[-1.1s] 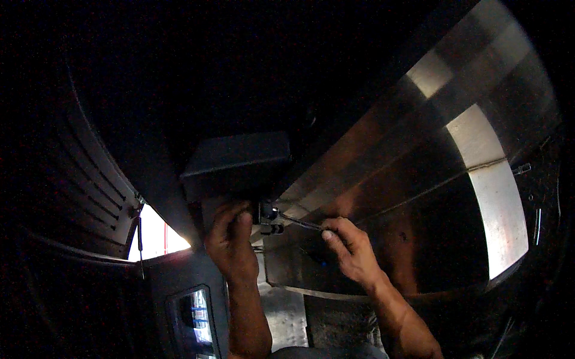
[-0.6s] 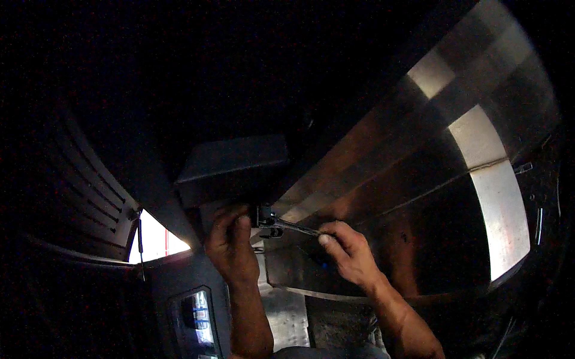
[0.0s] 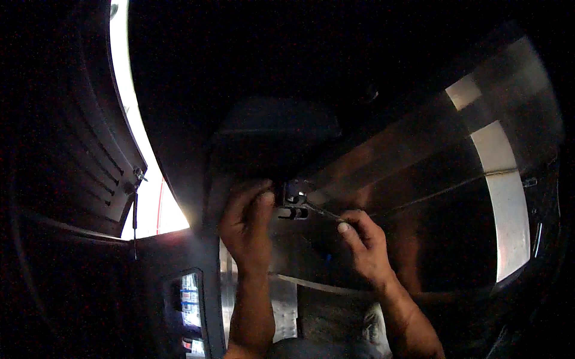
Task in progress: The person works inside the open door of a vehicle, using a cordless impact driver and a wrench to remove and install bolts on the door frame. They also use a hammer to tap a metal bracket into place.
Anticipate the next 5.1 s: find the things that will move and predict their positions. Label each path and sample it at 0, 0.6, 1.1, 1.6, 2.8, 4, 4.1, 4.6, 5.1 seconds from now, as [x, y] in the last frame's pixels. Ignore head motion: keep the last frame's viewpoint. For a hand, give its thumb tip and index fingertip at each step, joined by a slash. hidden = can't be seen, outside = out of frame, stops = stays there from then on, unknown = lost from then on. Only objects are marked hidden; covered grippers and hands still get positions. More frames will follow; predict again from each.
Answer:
ratchet wrench with dark handle: hidden hidden hidden hidden hidden [345, 202] [338, 203] [332, 196] [330, 200]
left hand: [267, 195]/[263, 185] [268, 193]/[264, 184] [272, 193]/[268, 183] [267, 185]/[262, 177] [248, 176]/[251, 159] [262, 183]/[260, 173] [264, 184]/[261, 175] [264, 186]/[262, 177] [263, 186]/[264, 178]
right hand: [342, 227]/[342, 220] [345, 224]/[346, 217] [350, 225]/[350, 217] [351, 224]/[353, 218] unknown

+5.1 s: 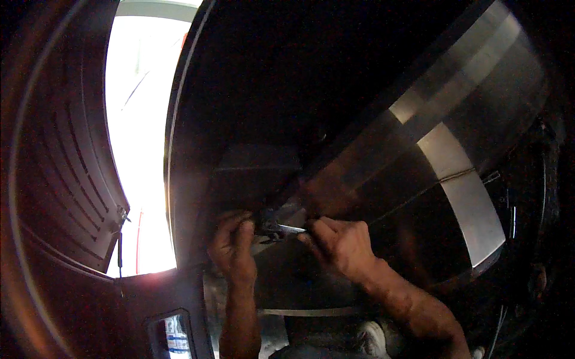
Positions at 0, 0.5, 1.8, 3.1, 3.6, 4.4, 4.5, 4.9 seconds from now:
ratchet wrench with dark handle: [305, 232] [318, 228] [303, 235] [335, 238] [374, 234] [392, 163] [376, 168] [372, 160]
left hand: [246, 224]/[246, 218] [246, 225]/[245, 219] [245, 226]/[242, 219] [256, 222]/[254, 219] [273, 258]/[269, 242] [290, 243]/[307, 227] [284, 243]/[302, 224] [264, 240]/[280, 223]
right hand: [307, 238]/[320, 235] [320, 235]/[331, 232] [308, 242]/[312, 232] [343, 246]/[345, 239] [358, 260]/[356, 255] [397, 175]/[402, 170] [380, 172]/[391, 172] [371, 158]/[379, 166]

